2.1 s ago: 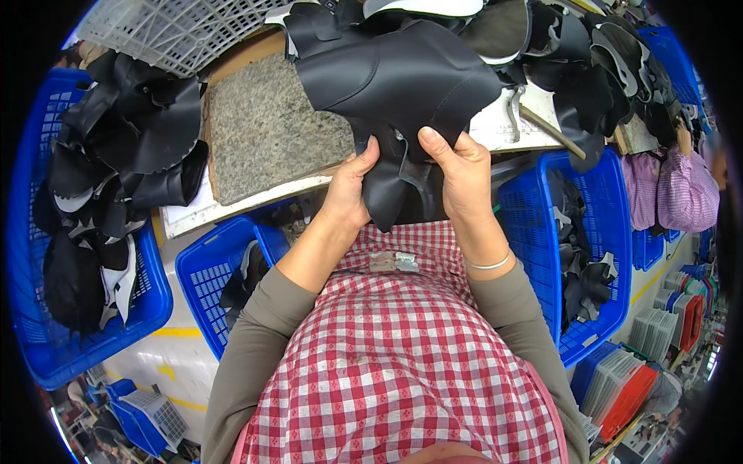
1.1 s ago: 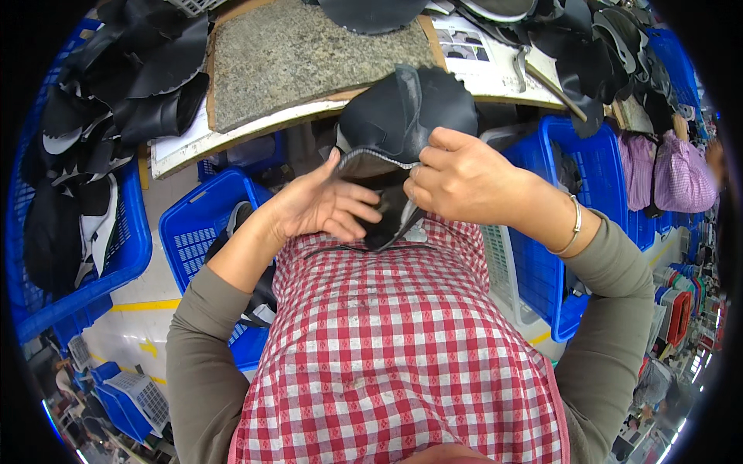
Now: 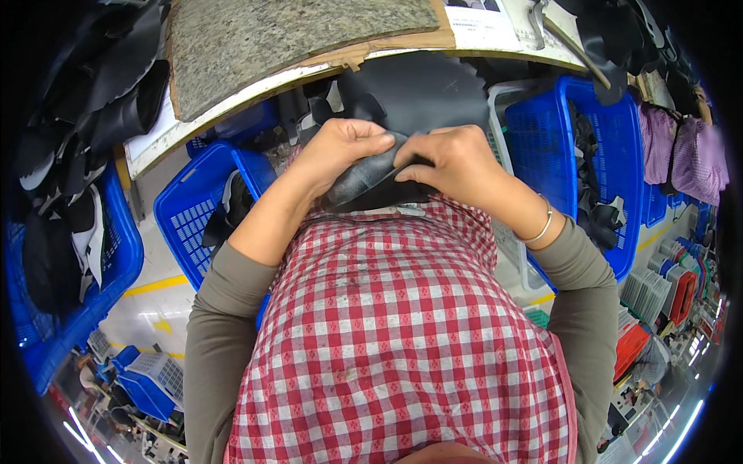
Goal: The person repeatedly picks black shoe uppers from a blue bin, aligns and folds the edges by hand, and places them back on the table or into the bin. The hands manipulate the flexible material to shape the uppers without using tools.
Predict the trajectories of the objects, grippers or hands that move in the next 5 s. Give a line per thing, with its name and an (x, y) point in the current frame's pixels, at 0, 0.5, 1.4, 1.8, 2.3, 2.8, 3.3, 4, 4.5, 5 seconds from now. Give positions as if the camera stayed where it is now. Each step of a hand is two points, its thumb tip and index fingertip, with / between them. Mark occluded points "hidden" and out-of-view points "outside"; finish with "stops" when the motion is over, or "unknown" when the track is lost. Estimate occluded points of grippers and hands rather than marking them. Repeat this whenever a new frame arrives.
black leather shoe upper: (401, 128) (397, 135) (398, 139) (397, 138) (368, 159) (389, 160) (391, 159) (386, 156) (386, 160) (383, 167)
left hand: (389, 144)/(392, 147) (381, 174)/(393, 155) (382, 183)/(398, 162) (396, 170)/(397, 163) (354, 150)/(355, 143) (361, 144)/(369, 138) (366, 138)/(376, 131) (357, 134)/(370, 134) (362, 153)/(350, 124) (367, 150)/(351, 130)
right hand: (409, 173)/(404, 161) (413, 166)/(426, 170) (411, 173)/(422, 179) (404, 177)/(418, 179) (375, 171)/(387, 154) (407, 178)/(416, 163) (398, 178)/(406, 163) (391, 170)/(391, 162) (377, 159)/(381, 135) (383, 162)/(382, 140)

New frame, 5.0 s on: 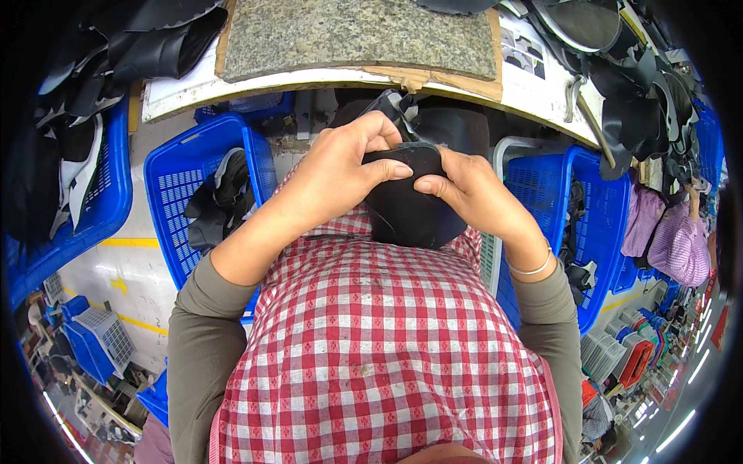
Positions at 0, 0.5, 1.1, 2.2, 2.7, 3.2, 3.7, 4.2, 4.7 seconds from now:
black leather shoe upper: (412, 191) (414, 182) (420, 182) (437, 196) (433, 191) (418, 189) (413, 185) (334, 185) (432, 208)
left hand: (403, 171)/(393, 147) (405, 158)/(400, 152) (414, 154)/(412, 146) (437, 185)/(444, 142) (430, 175)/(431, 156) (402, 158)/(400, 139) (393, 133)/(391, 126) (341, 50)/(353, 80) (440, 216)/(450, 178)
right hand: (414, 186)/(416, 165) (414, 176)/(415, 158) (419, 182)/(442, 185) (442, 158)/(441, 153) (436, 185)/(456, 186) (430, 193)/(434, 188) (421, 179)/(441, 166) (418, 174)/(412, 138) (477, 189)/(477, 172)

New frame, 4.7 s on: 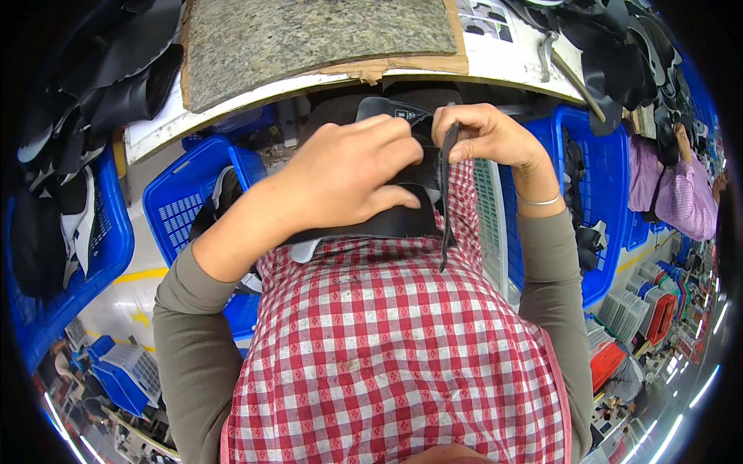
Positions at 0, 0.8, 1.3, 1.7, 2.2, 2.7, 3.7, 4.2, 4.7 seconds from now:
black leather shoe upper: (401, 191) (398, 177) (425, 162) (396, 162) (377, 169) (371, 147) (358, 171) (368, 156) (376, 145)
left hand: (408, 198)/(409, 159) (395, 148)/(397, 138) (438, 129)/(426, 107) (370, 97)/(371, 100) (329, 103)/(345, 106) (340, 201)/(366, 156) (345, 220)/(355, 207) (367, 209)/(365, 200) (389, 173)/(399, 152)
right hand: (444, 164)/(443, 147) (424, 150)/(425, 120) (442, 123)/(470, 124) (459, 153)/(461, 140) (435, 151)/(425, 112) (429, 161)/(430, 124) (434, 213)/(434, 184) (430, 212)/(437, 191) (417, 170)/(420, 154)

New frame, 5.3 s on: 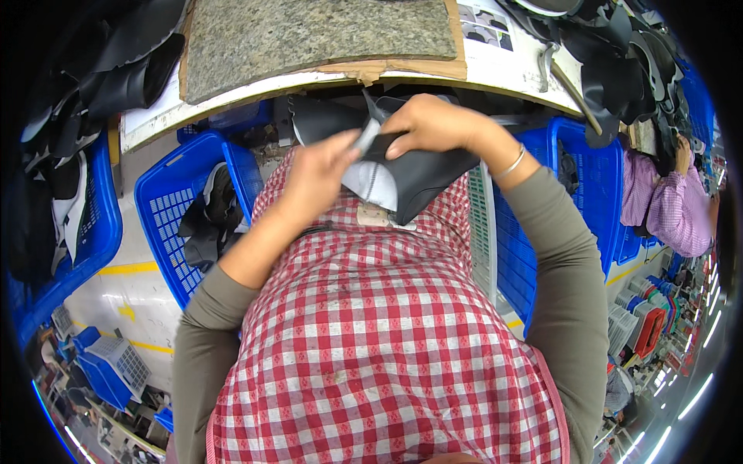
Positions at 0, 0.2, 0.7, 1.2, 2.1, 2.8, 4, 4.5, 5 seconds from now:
black leather shoe upper: (389, 160) (382, 156) (373, 175) (375, 183) (385, 189) (382, 187) (385, 182) (394, 173) (398, 175)
left hand: (355, 155)/(364, 135) (348, 204)/(366, 198) (379, 142)/(374, 138) (373, 162)/(382, 153) (386, 153)/(396, 147) (393, 165)/(396, 161) (404, 161)/(413, 151) (413, 136)/(424, 132) (409, 139)/(423, 133)
right hand: (391, 155)/(381, 138) (398, 154)/(390, 147) (401, 175)/(400, 163) (407, 171)/(406, 157) (413, 167)/(426, 144) (408, 165)/(418, 140) (439, 157)/(447, 149) (436, 157)/(460, 138) (434, 156)/(447, 142)

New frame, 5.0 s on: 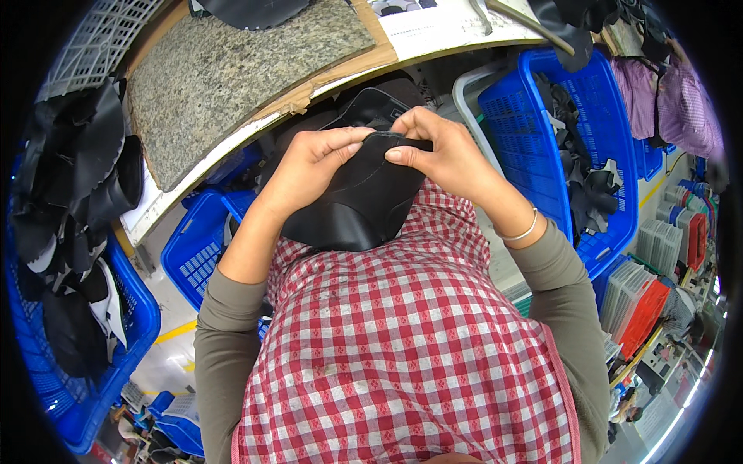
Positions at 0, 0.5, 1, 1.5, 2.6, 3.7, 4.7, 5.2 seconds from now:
black leather shoe upper: (360, 188) (354, 192) (343, 189) (343, 186) (355, 190) (341, 195) (357, 189) (364, 183)
left hand: (357, 149)/(371, 135) (362, 173)/(344, 174) (358, 146)/(369, 149) (352, 148)/(366, 149) (374, 161)/(369, 156) (360, 140)/(359, 145) (376, 168)/(364, 161) (378, 185)/(375, 169)
right hand: (385, 156)/(397, 135) (379, 155)/(392, 136) (367, 164)/(386, 135) (365, 164)/(382, 138) (380, 144)/(391, 143) (361, 176)/(375, 156) (378, 162)/(383, 146) (400, 181)/(401, 154)

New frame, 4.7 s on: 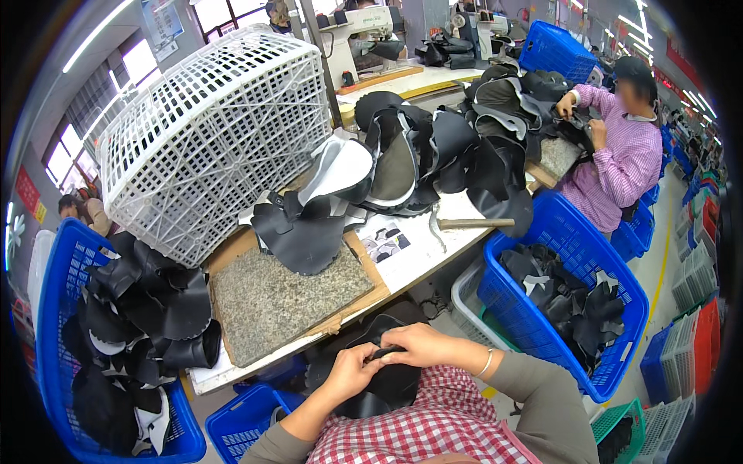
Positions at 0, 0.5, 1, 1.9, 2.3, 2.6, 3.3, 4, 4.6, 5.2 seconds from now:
black leather shoe upper: (371, 377) (378, 373) (304, 275) (141, 293) stops
black shoe upper with white lining: (337, 172) (337, 172) (337, 172) (337, 172) (333, 165) (286, 189) (287, 236) (267, 298) (277, 304) (310, 283)
left hand: (384, 363)/(377, 360) (387, 374)/(385, 365) (288, 318)/(244, 279) (118, 291)/(121, 263) (132, 298)/(127, 268) (234, 310)/(232, 278) (278, 280)/(265, 276) (224, 293)/(205, 284) (254, 339)/(249, 327) (297, 316)/(294, 302)
right hand: (383, 359)/(387, 349) (399, 369)/(400, 352) (328, 283)/(329, 279) (334, 296)/(330, 292) (319, 174)/(322, 186) (323, 139)/(297, 153) (320, 242)/(312, 226) (305, 279)/(299, 275) (305, 264)/(312, 258) (348, 231)/(363, 230)

